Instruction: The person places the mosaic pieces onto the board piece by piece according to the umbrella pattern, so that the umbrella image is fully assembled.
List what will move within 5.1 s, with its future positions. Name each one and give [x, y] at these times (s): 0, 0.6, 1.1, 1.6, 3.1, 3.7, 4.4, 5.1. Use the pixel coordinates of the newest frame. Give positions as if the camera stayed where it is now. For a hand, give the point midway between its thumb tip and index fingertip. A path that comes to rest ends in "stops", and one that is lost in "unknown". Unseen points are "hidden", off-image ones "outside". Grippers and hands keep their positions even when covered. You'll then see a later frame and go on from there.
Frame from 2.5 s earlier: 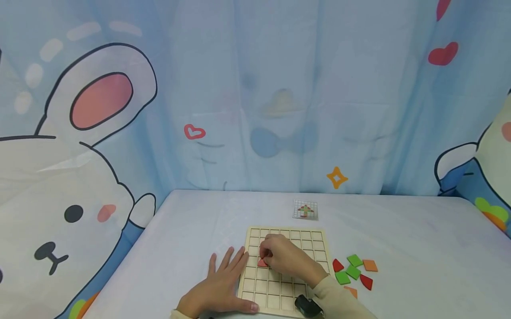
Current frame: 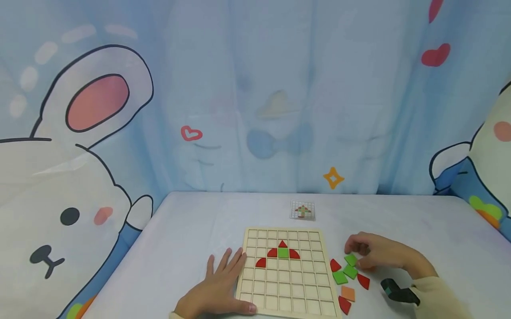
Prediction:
green square tile: [351, 260] [349, 254] [329, 241] [307, 241] [272, 261] stops
right hand: [362, 254] [358, 249] [339, 236] [319, 235] [287, 254] [287, 256] [285, 256] [316, 238]

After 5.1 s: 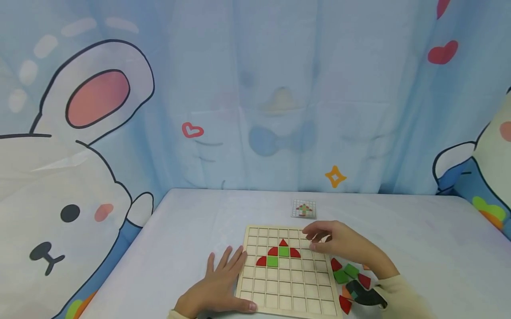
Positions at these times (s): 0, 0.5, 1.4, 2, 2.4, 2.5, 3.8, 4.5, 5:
orange square tile: [366, 267] [366, 267] [367, 263] [365, 259] [353, 244] [345, 241] [284, 252] [286, 261] [285, 261]
right hand: [318, 237] [347, 236] [373, 259] [368, 258] [359, 242] [352, 238] [297, 248] [298, 256] [299, 255]

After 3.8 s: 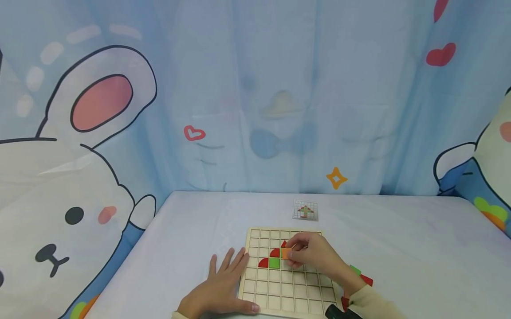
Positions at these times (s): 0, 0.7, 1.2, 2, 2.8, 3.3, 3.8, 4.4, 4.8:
orange square tile: [286, 253] [288, 262] stops
green square tile: [356, 270] [356, 270] [356, 270] [356, 270] [356, 270] [356, 270] [352, 271] [347, 259] [347, 258]
right hand: [299, 249] [300, 257] [301, 256] [302, 258] [316, 250] [343, 249] [359, 262] [358, 255] [358, 256]

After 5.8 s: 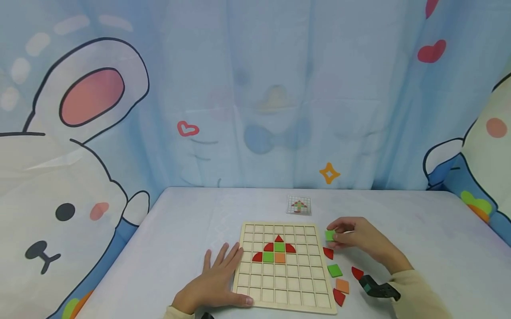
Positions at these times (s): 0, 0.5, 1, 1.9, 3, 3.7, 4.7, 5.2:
green square tile: [330, 235] [317, 234] [301, 242] [293, 254] [291, 257] stops
right hand: [340, 232] [328, 230] [314, 237] [307, 249] [304, 251] [312, 245] [343, 241] [339, 250]

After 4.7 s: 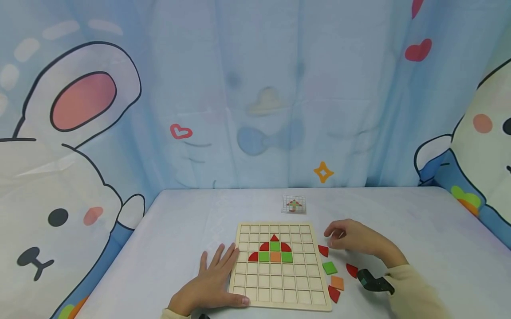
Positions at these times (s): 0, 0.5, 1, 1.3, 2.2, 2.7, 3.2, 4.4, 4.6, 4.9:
red quarter-circle tile: [323, 251] [323, 247] [324, 244] [325, 234] [323, 242] [324, 245] [316, 241] [298, 256] stops
right hand: [338, 239] [334, 247] [338, 246] [337, 239] [335, 241] [337, 241] [329, 239] [312, 251] stops

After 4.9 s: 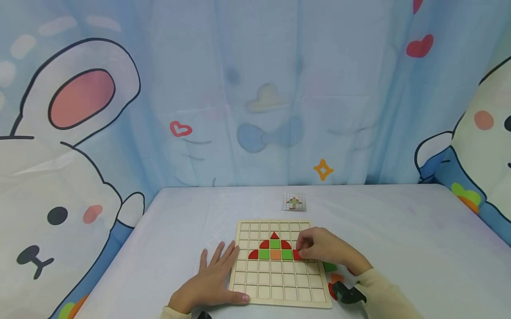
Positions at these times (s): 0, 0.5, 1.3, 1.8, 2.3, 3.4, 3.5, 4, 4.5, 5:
red quarter-circle tile: [352, 267] [352, 267] [352, 267] [352, 267] [352, 267] [352, 267] [352, 267] [345, 265] [325, 262] [322, 261]
right hand: [311, 250] [311, 249] [310, 249] [316, 247] [323, 241] unknown

